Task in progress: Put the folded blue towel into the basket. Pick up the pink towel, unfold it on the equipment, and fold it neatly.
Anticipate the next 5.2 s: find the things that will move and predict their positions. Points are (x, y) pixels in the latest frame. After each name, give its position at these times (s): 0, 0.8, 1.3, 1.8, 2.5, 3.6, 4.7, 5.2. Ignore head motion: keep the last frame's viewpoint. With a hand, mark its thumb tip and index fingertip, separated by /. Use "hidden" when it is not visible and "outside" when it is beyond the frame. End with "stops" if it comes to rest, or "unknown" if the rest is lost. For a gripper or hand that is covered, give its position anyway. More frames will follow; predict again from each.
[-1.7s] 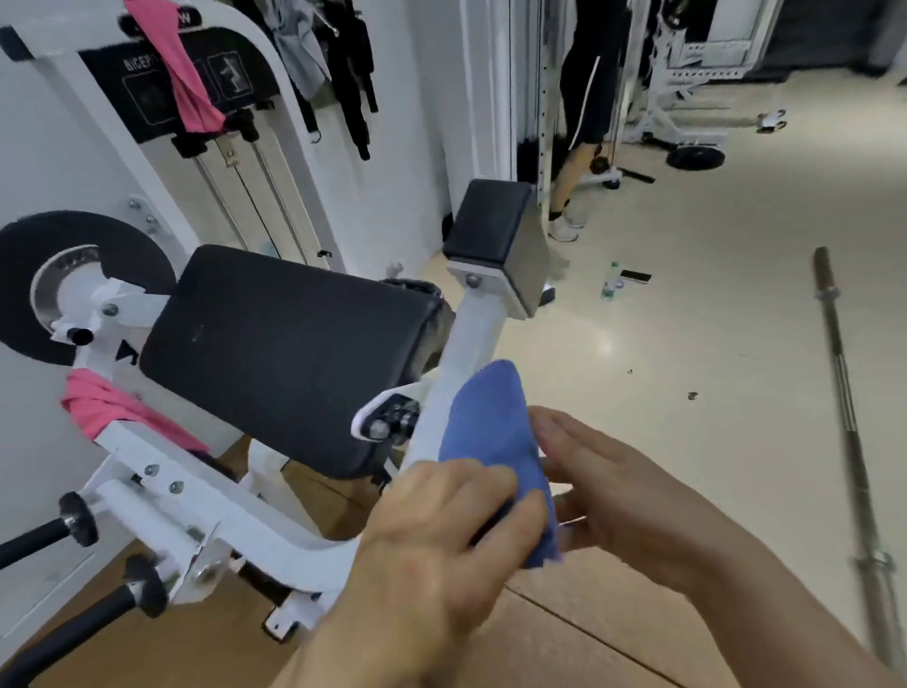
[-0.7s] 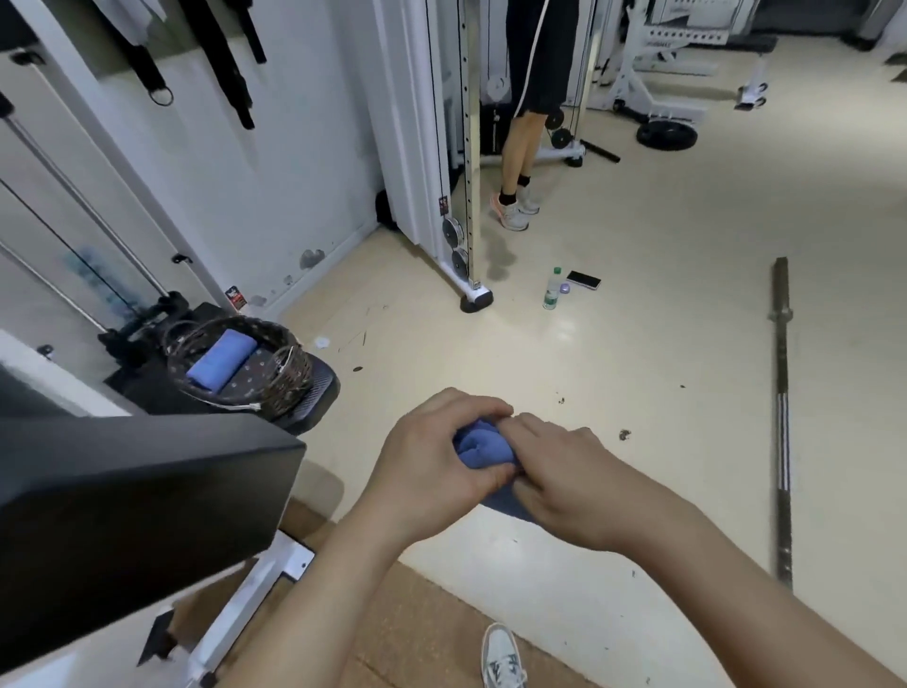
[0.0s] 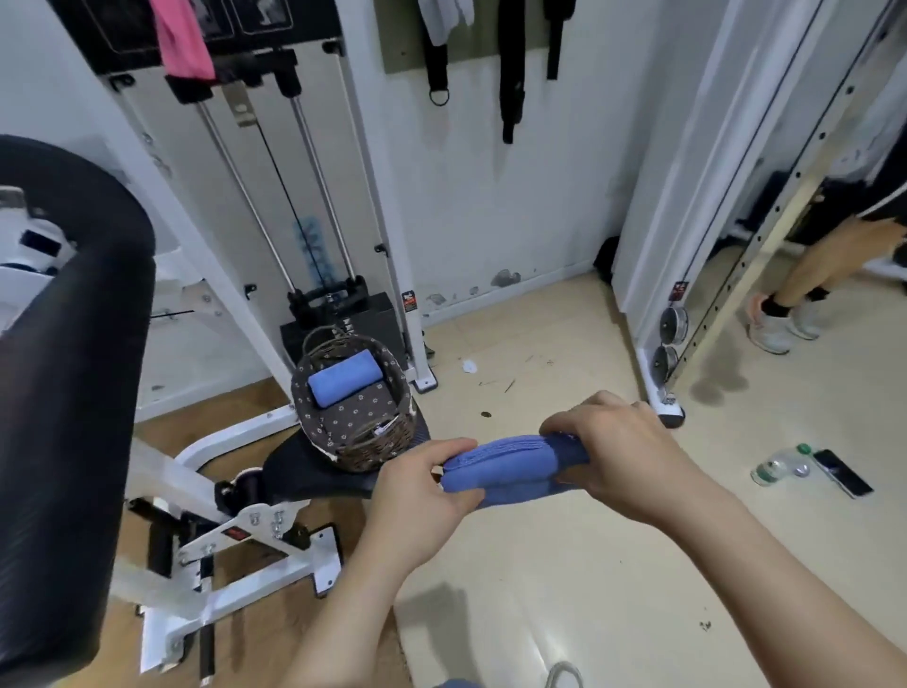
folded blue towel: (510, 470) (357, 392) (363, 405) (361, 399) (362, 397) hidden hidden hidden
pink towel: (180, 38) (180, 38) (180, 38) (180, 38) (180, 38) (180, 38) outside (287, 23)
left hand: (478, 494)/(489, 445) (324, 396)/(322, 393) (331, 408)/(329, 403) (349, 395)/(337, 372) (352, 395)/(332, 373) (324, 162)/(333, 149) (251, 27)/(261, 16) (327, 39)/(332, 39)
right hand: (555, 467)/(541, 435) (378, 367)/(374, 369) (376, 374)/(370, 375) (357, 365)/(356, 365) (351, 352)/(357, 355) (393, 148)/(375, 135) outside outside

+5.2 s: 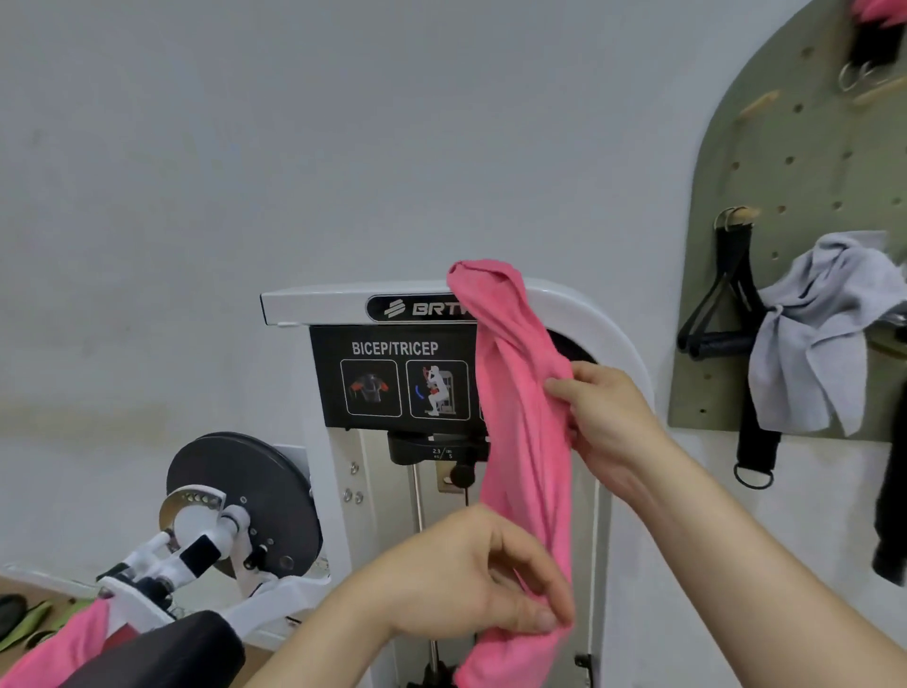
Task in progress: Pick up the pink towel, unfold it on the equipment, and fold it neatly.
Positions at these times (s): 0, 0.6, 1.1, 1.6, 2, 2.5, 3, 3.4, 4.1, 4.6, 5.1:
pink towel: (524, 454) hidden hidden hidden hidden hidden hidden hidden hidden outside outside
left hand: (554, 606)/(567, 603) outside unknown
right hand: (546, 389)/(528, 382) outside unknown

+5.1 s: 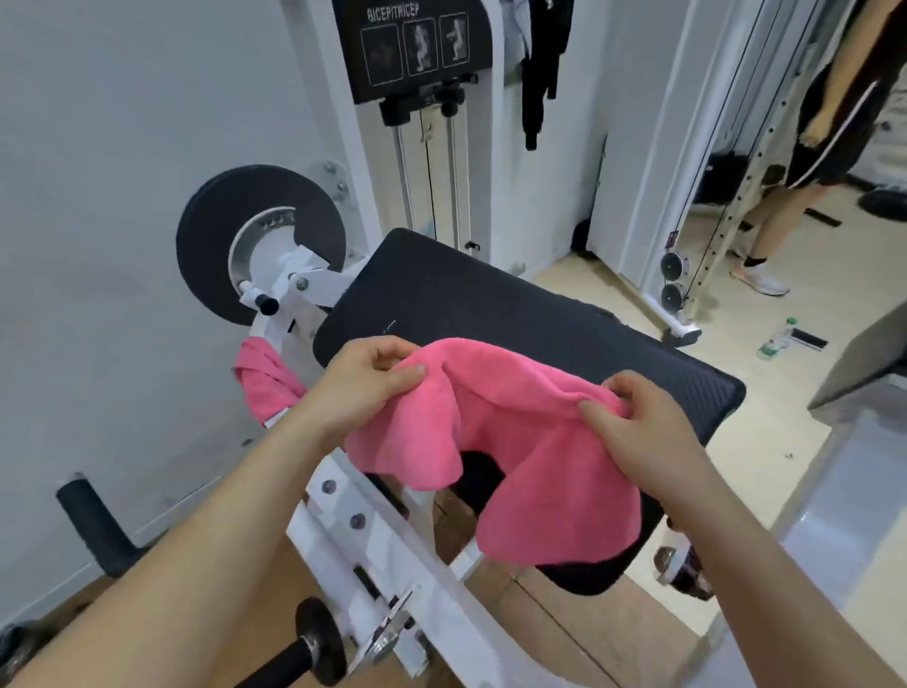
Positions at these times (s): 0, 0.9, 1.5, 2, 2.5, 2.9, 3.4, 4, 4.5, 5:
pink towel: (510, 433) (555, 438) (491, 383) (524, 429) (479, 392) (444, 353) (423, 322) (407, 320) (415, 309) (434, 338)
left hand: (424, 371)/(434, 364) (418, 415)/(428, 401) (397, 330)/(395, 329) (363, 408)/(387, 406) (387, 331)/(385, 326) (383, 337)/(380, 344) (322, 319)/(330, 320) (317, 325)/(299, 323) (404, 325)/(396, 289) (437, 362)/(435, 363)
right hand: (583, 398)/(593, 410) (471, 387)/(477, 370) (427, 352)/(431, 367) (437, 394)/(445, 380) (413, 351)/(421, 336) (425, 234)/(428, 250) (404, 211)/(405, 220) (401, 225)/(394, 222) (401, 238)/(384, 222) (498, 390)/(521, 378)

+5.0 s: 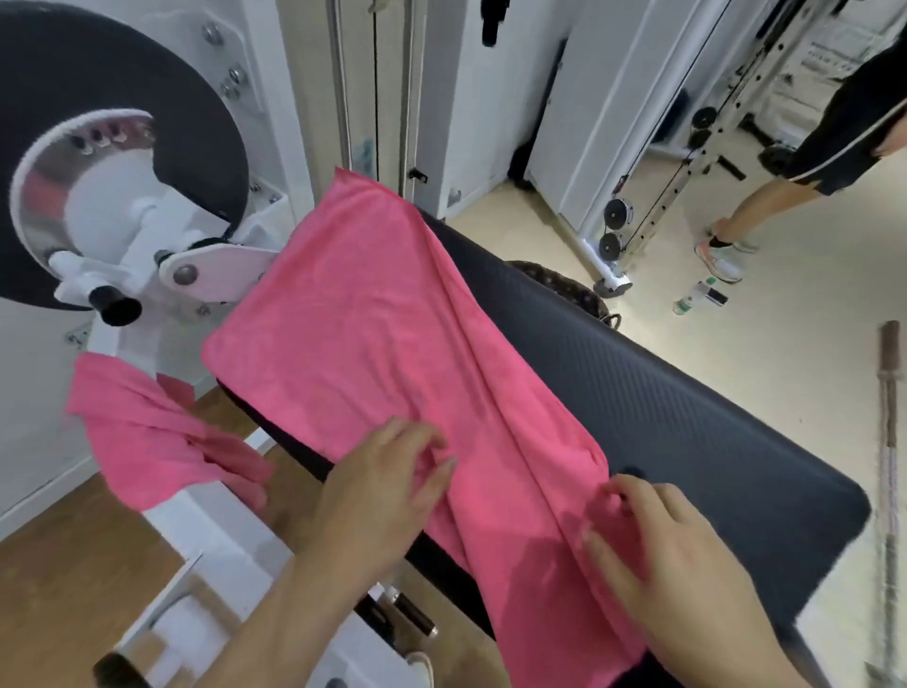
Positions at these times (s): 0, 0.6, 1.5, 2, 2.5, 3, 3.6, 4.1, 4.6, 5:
pink towel: (446, 411) (470, 465) (517, 512) (548, 482) (560, 460) (561, 455) (560, 437) (545, 448) (559, 464) (555, 462)
left hand: (458, 461)/(448, 451) outside/(587, 664) (588, 419)/(594, 394) (592, 372)/(606, 376) (600, 361)/(621, 358) (609, 365)/(647, 335) outside/(608, 677) outside/(627, 639) outside outside
right hand: (575, 533)/(590, 488) (635, 585)/(645, 589) (684, 526)/(671, 460) (722, 516)/(700, 440) (722, 453)/(689, 472) (751, 420)/(772, 435) (707, 580)/(684, 561) (701, 603)/(688, 594) (821, 510)/(758, 496) (829, 474)/(780, 464)

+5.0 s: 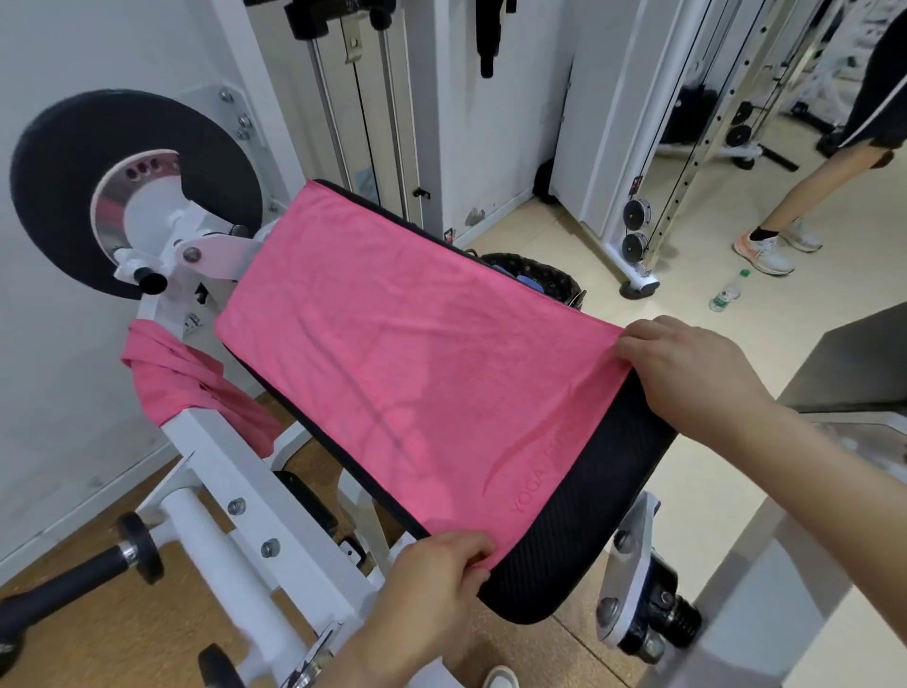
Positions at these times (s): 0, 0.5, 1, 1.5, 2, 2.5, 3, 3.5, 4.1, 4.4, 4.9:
pink towel: (425, 362) (401, 352) (337, 307) (325, 294) (331, 297) (334, 293) (328, 292) (319, 295) (206, 231) (240, 321) (381, 351)
left hand: (491, 563)/(498, 548) (408, 504)/(412, 502) (220, 365)/(221, 355) (208, 328)/(213, 319) (224, 330)/(219, 316) (228, 329)/(218, 317) (217, 319)/(219, 321) (194, 307)/(193, 304) (37, 176)/(36, 166) (135, 125)/(124, 114) (359, 211)/(359, 213)
right hand: (654, 361)/(622, 361) (576, 289)/(558, 284) (367, 172)/(358, 168) (303, 171)/(301, 172) (314, 173)/(306, 177) (296, 182)/(293, 194) (278, 158)/(309, 188) (289, 184)/(304, 183) (258, 155)/(265, 174) (316, 236)/(356, 286) (505, 295)/(501, 302)

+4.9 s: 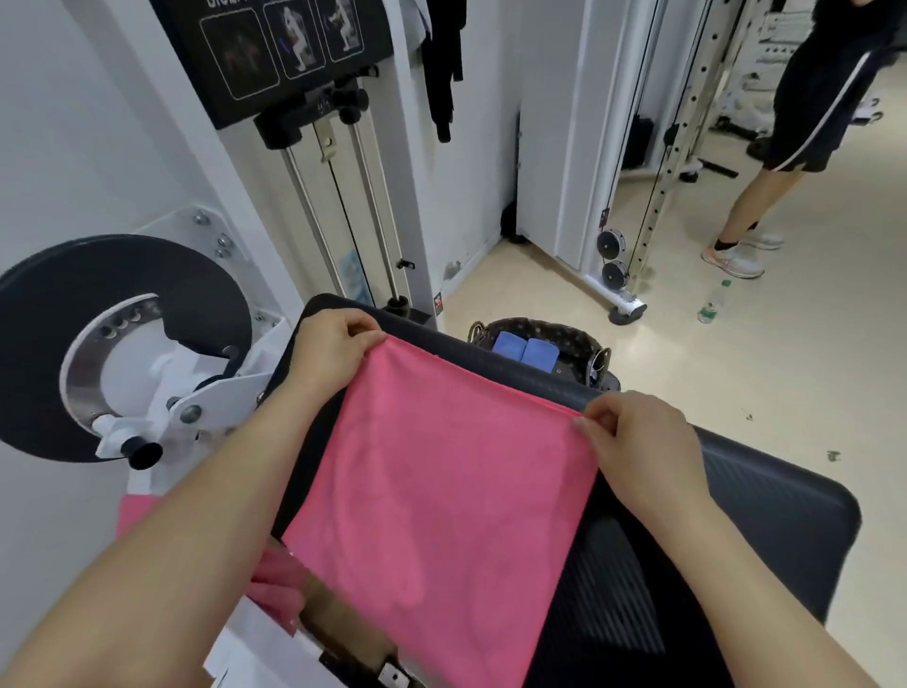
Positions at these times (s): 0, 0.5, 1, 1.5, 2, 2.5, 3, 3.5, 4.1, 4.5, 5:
pink towel: (446, 504) (450, 479) (455, 454) (455, 460) (453, 462) (445, 465) (438, 459) (446, 432) (454, 432) (452, 435) (350, 362)
left hand: (383, 333)/(385, 337) (383, 311)/(387, 301) (305, 507)/(304, 498) (286, 499)/(277, 503) (300, 504)/(294, 486) (277, 544)/(295, 521) (277, 431)/(288, 422) (338, 352)/(339, 350) (353, 349)/(350, 341) (361, 363)/(352, 353) (266, 486)/(260, 462)
right hand: (583, 417)/(579, 424) (594, 375)/(593, 376) (490, 679)/(489, 667) (502, 662)/(489, 634) (514, 671)/(494, 639) (515, 635)/(489, 624) (541, 489)/(532, 461) (564, 386)/(557, 381) (557, 388)/(556, 388) (557, 394)/(547, 388) (491, 299)/(460, 298)

